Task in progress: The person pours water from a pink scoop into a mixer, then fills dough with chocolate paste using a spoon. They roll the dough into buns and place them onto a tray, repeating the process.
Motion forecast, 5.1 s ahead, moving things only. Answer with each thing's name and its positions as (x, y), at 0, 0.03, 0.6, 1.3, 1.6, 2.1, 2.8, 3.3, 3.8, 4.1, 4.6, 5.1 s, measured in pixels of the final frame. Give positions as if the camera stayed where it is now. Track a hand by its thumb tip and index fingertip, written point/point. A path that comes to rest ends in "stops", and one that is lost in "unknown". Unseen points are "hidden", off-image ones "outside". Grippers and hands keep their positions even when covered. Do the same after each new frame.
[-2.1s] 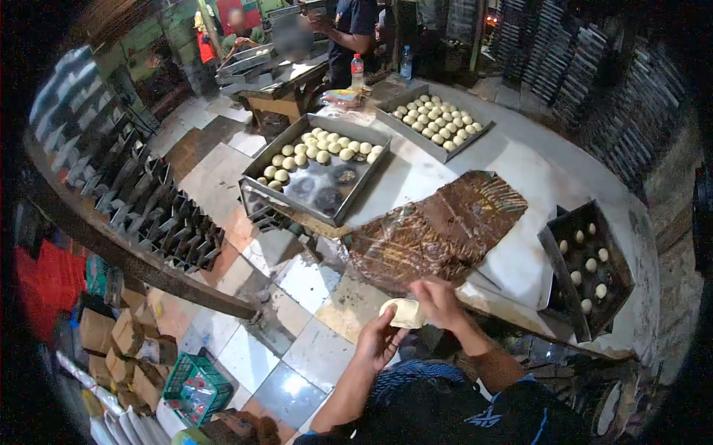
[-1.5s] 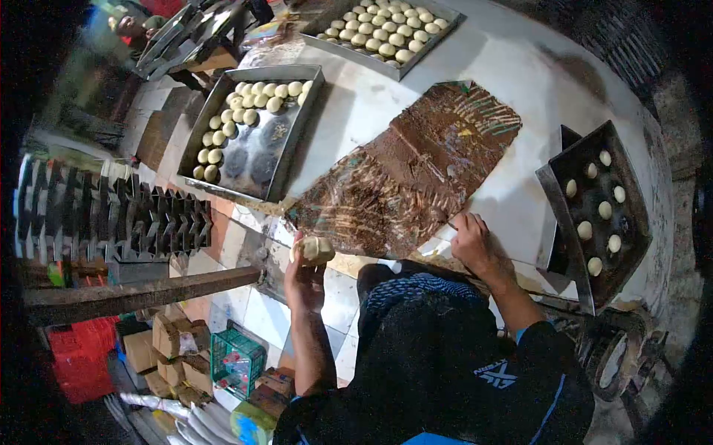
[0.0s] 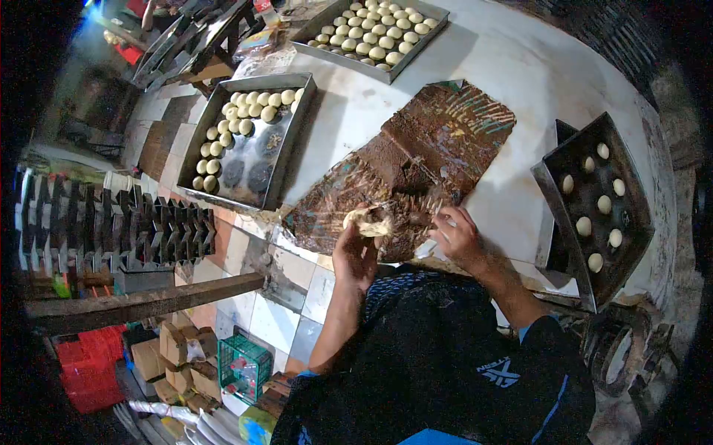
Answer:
dough ball: (369, 222) (371, 222) (284, 343) (322, 398) (434, 373) (576, 280) (627, 219) (632, 244) stops
metal spoon: (435, 217) (434, 219) (458, 232) stops
left hand: (353, 220)/(364, 209) (352, 220)/(364, 206) (280, 362)/(272, 322) (292, 421)/(307, 404) (486, 407)/(457, 346) (576, 259)/(580, 250) (519, 256)/(514, 252) (361, 348)/(351, 343) (237, 342)/(233, 341) (189, 282)/(188, 282) (219, 247)/(221, 251) (222, 207)/(224, 213)
right hand: (437, 228)/(434, 214) (426, 230)/(427, 215) (290, 355)/(287, 339) (320, 420)/(318, 408) (469, 391)/(476, 388) (609, 272)/(612, 255) (621, 226)/(631, 209) (468, 263)/(464, 237) (269, 282)/(259, 263) (231, 184)/(236, 172) (241, 180)/(257, 175) (280, 188)/(294, 175)

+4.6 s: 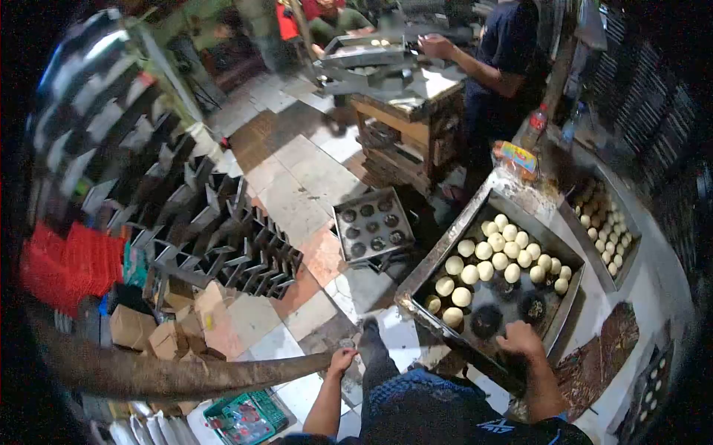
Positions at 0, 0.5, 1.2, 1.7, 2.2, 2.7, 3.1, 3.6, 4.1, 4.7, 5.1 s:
dough ball: (537, 274) (537, 274) (537, 274) (537, 274) (537, 274) (537, 274) (537, 274) (537, 274) (537, 274) (537, 274) (444, 265)
square metal baking tray: (372, 225) (372, 225) (373, 226) (313, 228) (343, 383) outside outside (605, 425) (625, 421) (633, 408) (633, 408)
left hand: (356, 347)/(353, 351) (358, 289)/(348, 291) (355, 257)/(355, 257) (301, 287)/(297, 284) outside unknown
right hand: (498, 337)/(511, 336) (513, 352)/(522, 340) (522, 362)/(525, 354) (505, 328)/(515, 317) (314, 364)/(299, 350) outside outside unknown

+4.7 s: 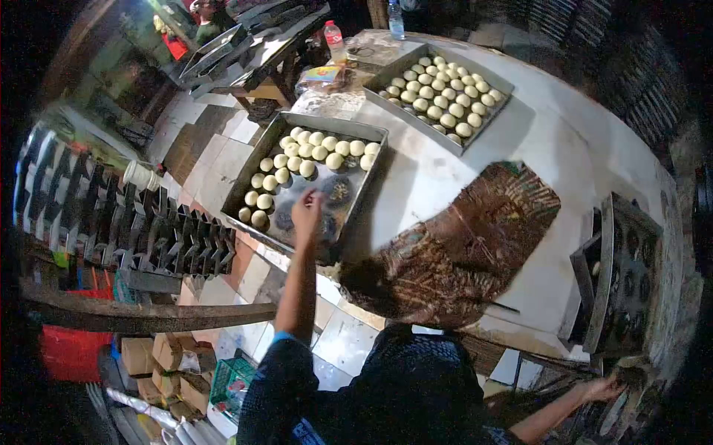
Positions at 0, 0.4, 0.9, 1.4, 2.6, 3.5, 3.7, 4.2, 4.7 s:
dough ball: (334, 161) (338, 158) (516, 276) (428, 360) (423, 302) (438, 302) (412, 336) (366, 433) (452, 437)
metal spoon: (501, 306) (501, 306) (501, 306) (501, 306) (487, 273) (479, 292) (504, 304) stops
left hand: (321, 191)/(317, 190) (345, 163)/(335, 160) (525, 289)/(517, 262) (437, 372)/(446, 360) (420, 301)/(424, 288) (427, 308)/(437, 291) (427, 357)/(401, 336) outside outside
right hand: (620, 368)/(623, 373) (587, 319)/(590, 307) (530, 308)/(543, 272) (442, 352)/(441, 336) (502, 289)/(493, 282) (475, 316)/(475, 300) (417, 365)/(425, 344) outside outside

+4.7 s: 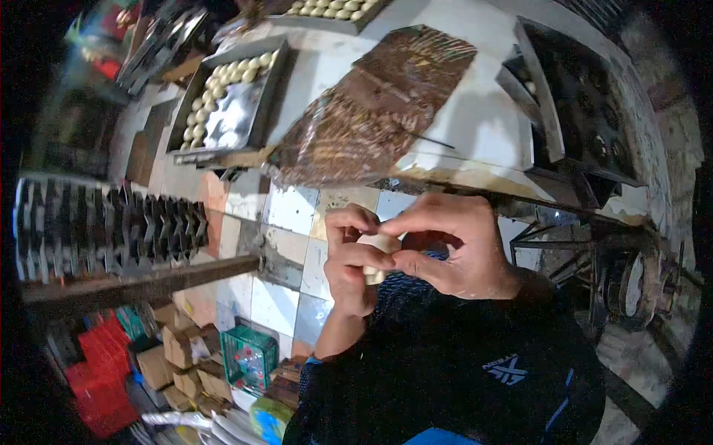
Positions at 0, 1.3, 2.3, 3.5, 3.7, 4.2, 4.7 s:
dough ball: (378, 254) hidden (559, 85) stops
dough ball: (250, 76) (250, 76) (414, 115) (348, 208) (327, 191) (331, 162) (344, 145)
metal spoon: (431, 140) (431, 140) hidden (422, 135) (412, 125) (392, 124) (405, 132)
left hand: (351, 276)/(385, 254) (451, 101)/(442, 89) (401, 77)/(363, 26) (306, 195)/(330, 183) (296, 171)/(307, 158) (314, 131)/(323, 128) (322, 117)/(336, 112)
right hand: (394, 256)/(396, 231) (556, 96)/(550, 68) (408, 72)/(409, 75) (417, 141)/(417, 132) (419, 137)/(411, 127) (403, 119)/(398, 122) (422, 141)/(414, 121)

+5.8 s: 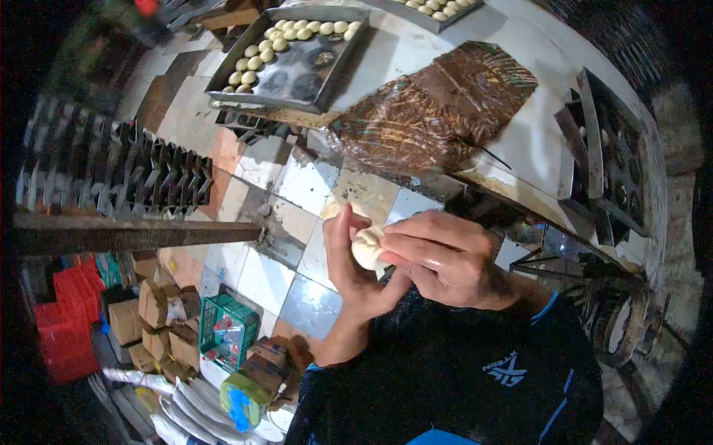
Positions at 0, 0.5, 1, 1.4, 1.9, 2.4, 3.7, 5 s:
dough ball: (370, 247) (582, 159) (616, 152) (626, 150) stops
dough ball: hidden hidden hidden hidden hidden (312, 23) (422, 197) (451, 109)
metal spoon: (492, 157) (492, 157) (492, 157) (492, 157) (492, 157) (492, 157) (492, 157) (461, 124)
left hand: (402, 243)/(365, 204) (601, 177)/(549, 114) (585, 170)/(581, 174) (609, 169)/(609, 150) (360, 52)/(357, 52) (317, 18)/(307, 27) (421, 199)/(436, 195) (438, 98)/(442, 98)
right hand: (384, 262)/(391, 235) (580, 186)/(593, 166) (629, 174)/(630, 162) (626, 151)/(625, 146) (644, 151)/(647, 145) (604, 116)/(604, 115) (431, 158)/(422, 152) (478, 132)/(471, 119)

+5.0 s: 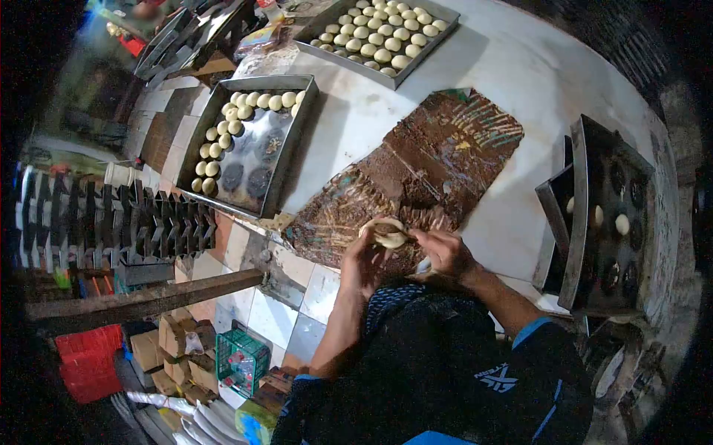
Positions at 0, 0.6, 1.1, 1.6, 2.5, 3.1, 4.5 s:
dough ball: (385, 233) (334, 287) (265, 415) (303, 433) (612, 259) (601, 161) (635, 209)
metal spoon: (405, 234) (453, 258) (453, 258) (453, 258) (453, 258) (453, 258) hidden
left hand: (367, 226)/(378, 215) (361, 283)/(323, 258) (298, 403)/(287, 394) (298, 417)/(325, 402) (599, 258)/(594, 254) (395, 233)/(390, 224) (449, 273)/(439, 241)
right hand: (423, 245)/(416, 230) (338, 293)/(348, 269) (291, 407)/(292, 392) (326, 415)/(328, 403) (604, 261)/(604, 243) (600, 163)/(606, 135) (454, 301)/(462, 257)

